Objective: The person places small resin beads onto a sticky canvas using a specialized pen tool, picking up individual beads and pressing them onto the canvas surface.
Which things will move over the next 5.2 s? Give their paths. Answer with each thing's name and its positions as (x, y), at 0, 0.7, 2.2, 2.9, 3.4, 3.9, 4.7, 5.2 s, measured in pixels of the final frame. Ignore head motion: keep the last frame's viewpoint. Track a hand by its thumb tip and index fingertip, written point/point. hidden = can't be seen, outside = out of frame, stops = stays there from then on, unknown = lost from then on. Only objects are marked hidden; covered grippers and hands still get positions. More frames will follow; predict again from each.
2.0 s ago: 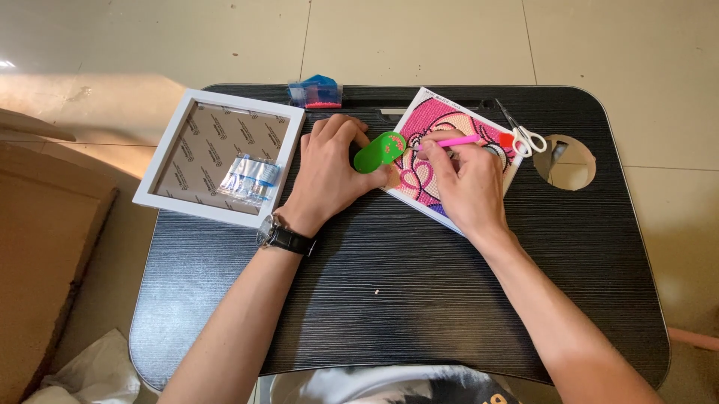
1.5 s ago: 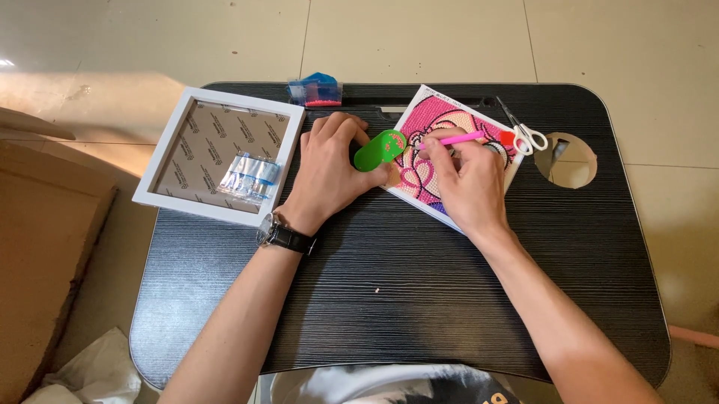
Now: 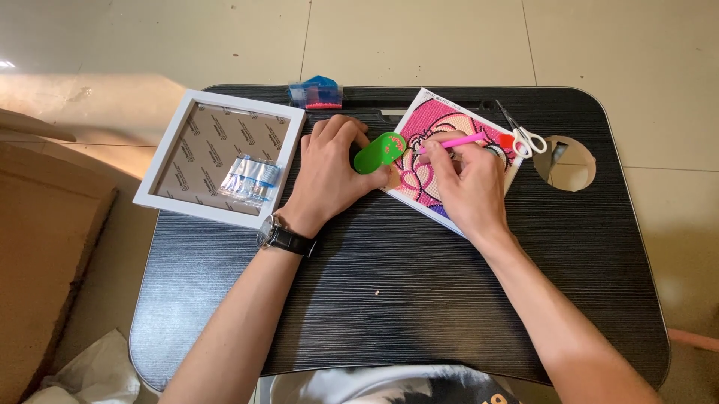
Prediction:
green bead tray: (380, 153) (382, 150) (374, 135) (374, 133) (382, 149) (379, 150) (397, 163) (392, 156)
pink applicator pen: (453, 143) (462, 137) (473, 168) (491, 161) (490, 159) (501, 148) (496, 144) (494, 143)
cartoon diamond painting canvas: (452, 162) (445, 164) (433, 155) (434, 159) (425, 159) (425, 159) (413, 158) (414, 156)
left hand: (392, 173)/(364, 151) (390, 171)/(366, 148) (380, 155)/(362, 132) (379, 152)/(361, 130) (389, 169)/(369, 143) (388, 169)/(367, 145) (396, 181)/(386, 157) (394, 179)/(380, 150)
right hand: (434, 148)/(422, 151) (445, 141)/(430, 143) (444, 170)/(444, 141) (455, 166)/(465, 134) (452, 173)/(458, 131) (474, 157)/(482, 125) (467, 158)/(478, 120) (463, 159)/(475, 119)

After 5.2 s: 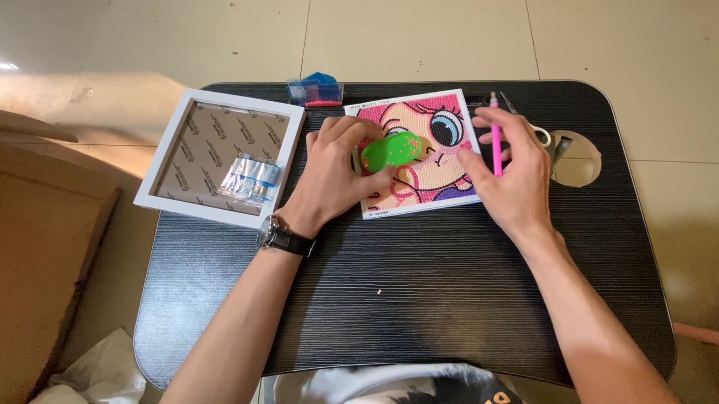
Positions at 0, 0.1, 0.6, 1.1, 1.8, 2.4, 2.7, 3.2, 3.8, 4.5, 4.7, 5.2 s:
pink applicator pen: (495, 137) (483, 141) (488, 138) (477, 142) (446, 132) (459, 129) (450, 132) (440, 135) (459, 129) (451, 134) (448, 135) (457, 132)
right hand: (464, 153)/(476, 113) (448, 164)/(461, 118) (456, 156)/(473, 113) (446, 141)/(438, 130) (423, 137)/(417, 146) (433, 133)/(424, 143) (426, 135)/(416, 145) (414, 140)/(408, 148) (435, 133)/(424, 143) (432, 141)/(422, 152) (431, 140)/(422, 151) (434, 136)/(421, 144)

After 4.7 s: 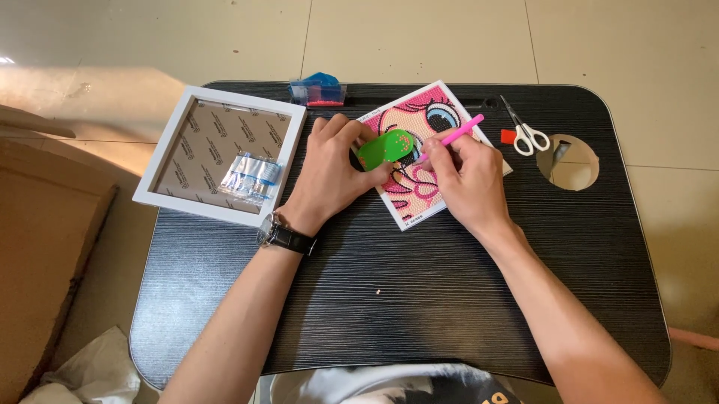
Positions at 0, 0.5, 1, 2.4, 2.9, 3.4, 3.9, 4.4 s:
pink applicator pen: (451, 138) (459, 136) (450, 138) (452, 138) (455, 137) (466, 133) (456, 138) (456, 138)

